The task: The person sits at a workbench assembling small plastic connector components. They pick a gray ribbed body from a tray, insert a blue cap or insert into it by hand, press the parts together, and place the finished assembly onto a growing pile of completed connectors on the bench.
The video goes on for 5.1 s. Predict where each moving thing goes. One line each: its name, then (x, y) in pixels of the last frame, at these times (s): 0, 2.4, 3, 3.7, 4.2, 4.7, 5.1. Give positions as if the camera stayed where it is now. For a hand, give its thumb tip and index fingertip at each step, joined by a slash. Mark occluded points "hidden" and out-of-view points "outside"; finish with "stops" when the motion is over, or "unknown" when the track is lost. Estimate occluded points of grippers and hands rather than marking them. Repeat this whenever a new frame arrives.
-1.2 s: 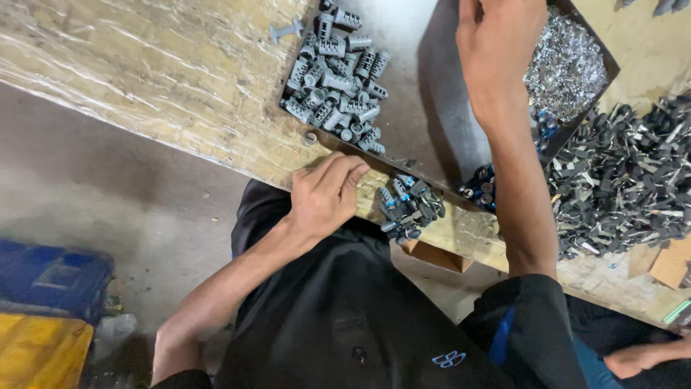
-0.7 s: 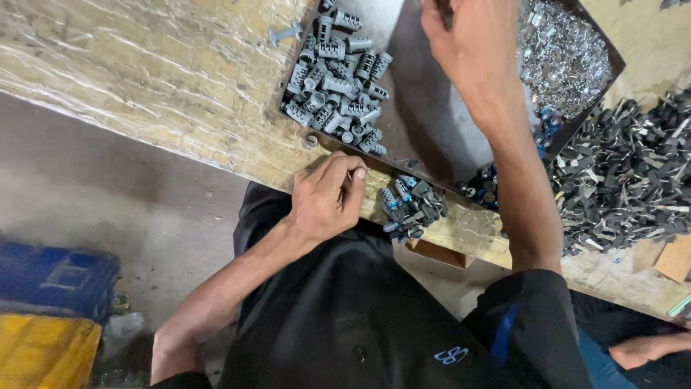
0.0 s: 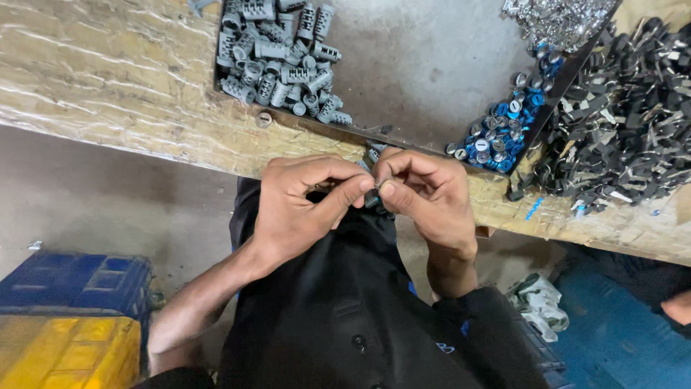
tiny metal shutter piece: (377, 186) hidden (367, 188) (367, 189) (309, 173) (292, 160) (350, 188)
left hand: (367, 180)/(366, 182) (320, 137)/(318, 140) (357, 183)/(368, 183) (359, 191)/(366, 193) (299, 171)/(310, 176) (283, 156)/(298, 164) (341, 183)/(350, 193)
right hand: (384, 187)/(382, 183) (351, 42)/(355, 42) (367, 194)/(383, 191) (370, 195)/(374, 185) (326, 62)/(334, 63) (356, 22)/outside (363, 188)/(373, 167)

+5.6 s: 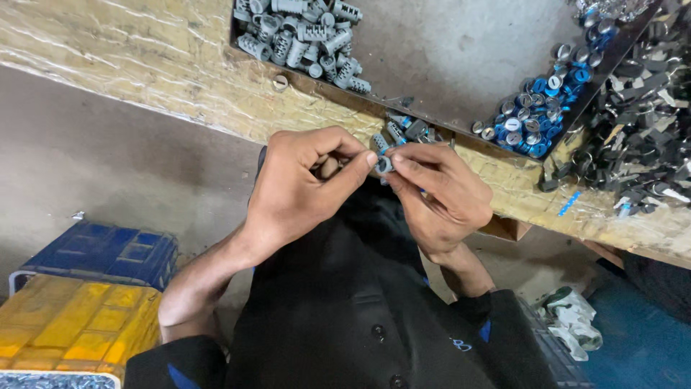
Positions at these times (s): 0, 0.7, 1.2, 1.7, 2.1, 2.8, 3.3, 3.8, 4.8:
gray slotted lock cylinder: (383, 165) (397, 170) (398, 186) (335, 122) (332, 93) (413, 187) (390, 233) (359, 152) (391, 131)
blue lock cap: hidden hidden hidden hidden (490, 48) (434, 178) (397, 163) (362, 149) (396, 128)
left hand: (370, 158)/(360, 166) (388, 163)/(386, 168) (402, 192)/(403, 173) (334, 119)/(335, 112) (332, 91)/(325, 86) (404, 182)/(403, 173) (399, 217)/(403, 203) (367, 151)/(371, 145) (392, 129)/(396, 111)
right hand: (387, 168)/(401, 157) (398, 179)/(412, 169) (395, 199)/(407, 185) (492, 117)/(507, 105) (486, 57)/(495, 63) (450, 168)/(455, 167) (383, 238)/(410, 214) (434, 181)/(423, 161) (414, 122)/(420, 122)

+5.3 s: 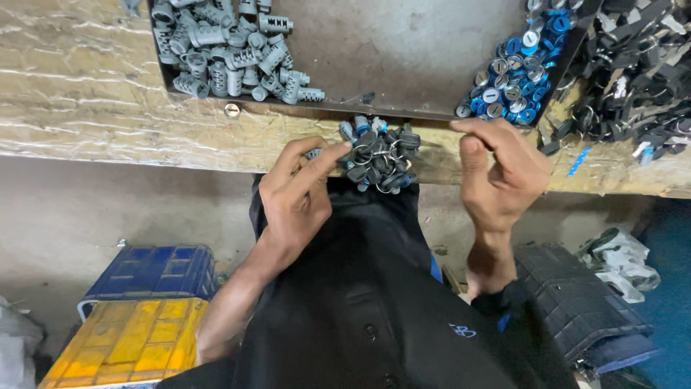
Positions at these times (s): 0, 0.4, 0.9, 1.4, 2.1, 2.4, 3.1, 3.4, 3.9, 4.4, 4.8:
bunch of black keys with lock cylinders: (379, 155) (377, 159) (385, 158) (383, 157) (395, 145) (392, 147) (391, 147) (375, 139) stops
left hand: (325, 166)/(341, 147) (335, 172)/(336, 153) (371, 192)/(347, 152) (368, 206)/(358, 196) (405, 181)/(404, 197) (372, 173)/(365, 155) (371, 169)/(356, 155) (339, 149)/(331, 150) (318, 122)/(316, 128) (335, 192)/(342, 191) (298, 126)/(293, 124)
right hand: (453, 136)/(451, 123) (406, 163)/(419, 140) (435, 159)/(444, 157) (433, 146)/(444, 127) (449, 168)/(456, 166) (437, 157)/(420, 130) (425, 148)/(440, 141) (509, 10)/(506, 13) outside (346, 200)/(335, 200) outside

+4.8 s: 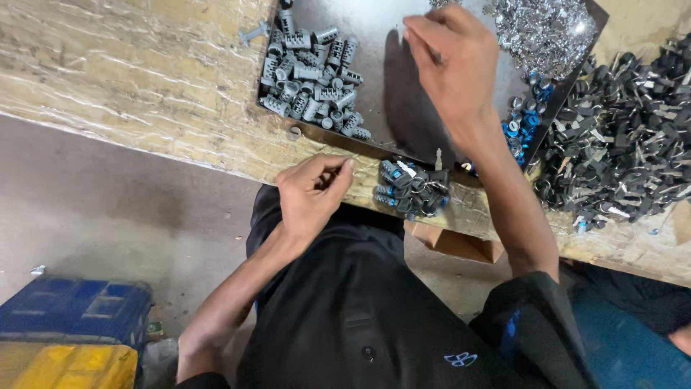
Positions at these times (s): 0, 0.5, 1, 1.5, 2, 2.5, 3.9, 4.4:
tiny metal shutter piece: hidden hidden hidden (402, 197) (404, 191) (388, 193) hidden (385, 178)
left hand: (349, 162)/(344, 160) (348, 154)/(344, 151) (342, 162)/(341, 166) (393, 191)/(391, 194) (399, 191)/(395, 194) (381, 189)/(380, 189) (345, 149)/(343, 153) (375, 175)/(384, 179)
right hand: (413, 36)/(409, 22) outside unknown

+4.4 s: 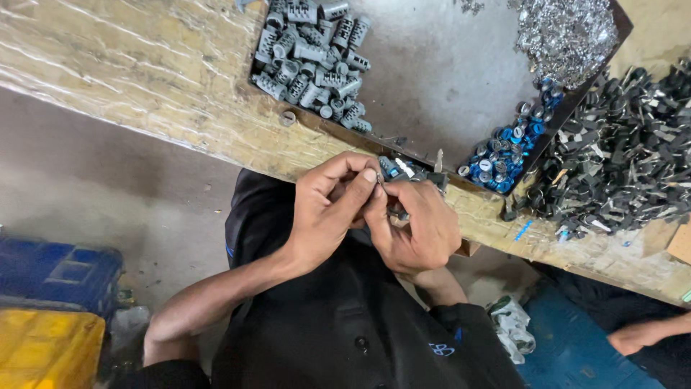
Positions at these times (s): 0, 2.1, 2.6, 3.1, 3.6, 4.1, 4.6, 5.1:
gray slotted lock cylinder: hidden hidden hidden (399, 195) (399, 208) (386, 206) (390, 216) (343, 183)
tiny metal shutter piece: (379, 182) (339, 147) (337, 145) (388, 190) hidden hidden hidden hidden
left hand: (369, 176)/(377, 181) (335, 146)/(333, 150) (335, 144)/(332, 149) (382, 180)/(389, 193) (388, 205)/(383, 210) (380, 203)/(368, 202) (388, 220)/(388, 209) (341, 179)/(341, 172)

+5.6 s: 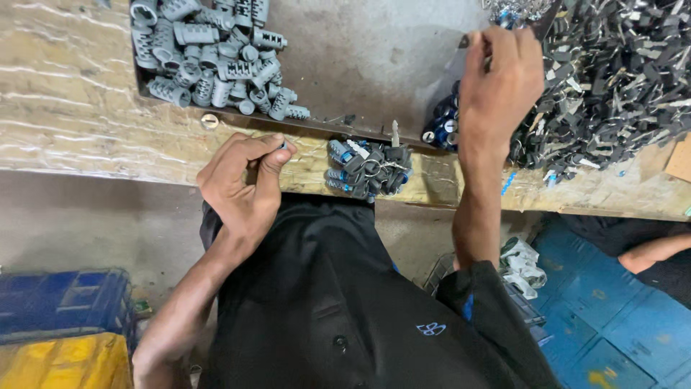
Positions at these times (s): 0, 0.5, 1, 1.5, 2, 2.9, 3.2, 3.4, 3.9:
gray slotted lock cylinder: (284, 147) (286, 143) (366, 222) (355, 252) (304, 172) (331, 173) (332, 171) (330, 172) hidden
blue lock cap: hidden hidden (373, 220) (339, 194) (306, 168) (335, 170) (335, 168) (334, 171) (344, 166)
left hand: (284, 146)/(275, 143) (284, 145)/(277, 139) (364, 226)/(360, 222) (364, 239)/(366, 230) (314, 173)/(313, 163) (335, 173)/(337, 163) (338, 173)/(339, 160) (329, 176)/(335, 159) (335, 167)/(342, 151)
right hand: (477, 41)/(484, 37) (458, 36)/(469, 49) (373, 222)/(381, 215) (350, 258)/(371, 236) (379, 182)/(394, 162) (386, 172)/(390, 167) (375, 171)/(379, 164) (371, 176)/(372, 168) (364, 165)/(365, 149)

